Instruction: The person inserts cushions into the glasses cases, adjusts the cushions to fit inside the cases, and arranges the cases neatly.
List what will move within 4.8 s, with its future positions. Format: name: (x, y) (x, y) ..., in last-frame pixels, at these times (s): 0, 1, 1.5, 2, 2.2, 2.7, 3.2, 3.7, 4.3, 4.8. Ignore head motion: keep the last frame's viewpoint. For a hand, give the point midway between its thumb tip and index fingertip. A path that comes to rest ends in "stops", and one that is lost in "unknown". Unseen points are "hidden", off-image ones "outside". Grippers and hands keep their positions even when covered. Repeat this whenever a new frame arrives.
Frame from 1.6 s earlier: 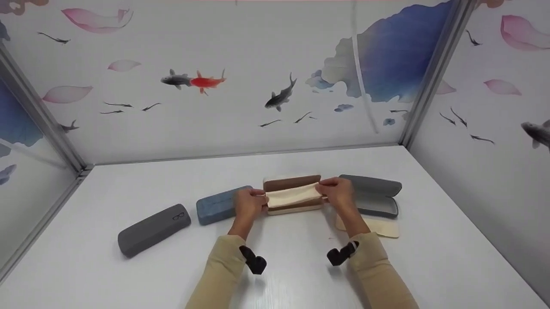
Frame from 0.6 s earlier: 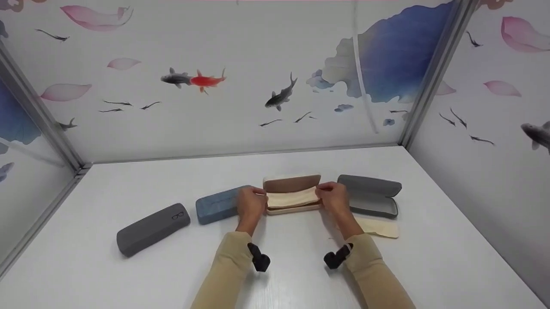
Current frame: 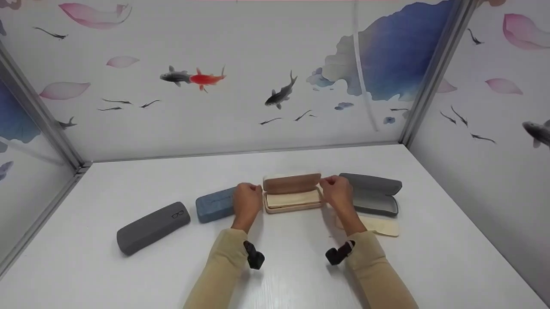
left hand: (264, 189) (276, 178) (272, 179) (276, 187) (276, 191) (276, 194) (273, 193) (273, 196) (274, 201) (273, 196)
right hand: (324, 182) (322, 174) (319, 180) (319, 185) (321, 184) (321, 188) (319, 192) (321, 192) (321, 195) (323, 191)

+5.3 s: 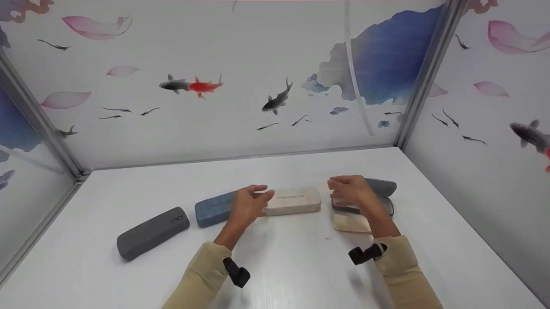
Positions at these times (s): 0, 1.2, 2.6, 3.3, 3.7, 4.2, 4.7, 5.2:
cream cloth cushion: (357, 224) (357, 224) (368, 224) (368, 221) (365, 209) (365, 199) stops
left hand: (276, 191) (329, 208) (335, 219) (338, 215) (337, 202) (340, 196) stops
right hand: (333, 181) (388, 212) (391, 227) (392, 224) (390, 212) (387, 197) stops

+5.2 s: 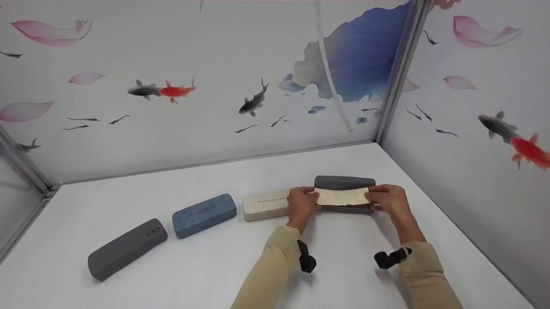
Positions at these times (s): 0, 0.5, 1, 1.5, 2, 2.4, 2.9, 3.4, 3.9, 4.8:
gray glasses case: (345, 186) (345, 186) (345, 186) (345, 186) (345, 186) (346, 193) (345, 196) (346, 199) stops
left hand: (319, 192) (319, 190) (322, 191) (317, 187) (319, 180) (327, 182) (325, 183) (324, 190) (325, 197) (326, 201)
right hand: (370, 192) (370, 194) (371, 195) (373, 196) (379, 179) (372, 182) (374, 187) (370, 194) (373, 197) (373, 204)

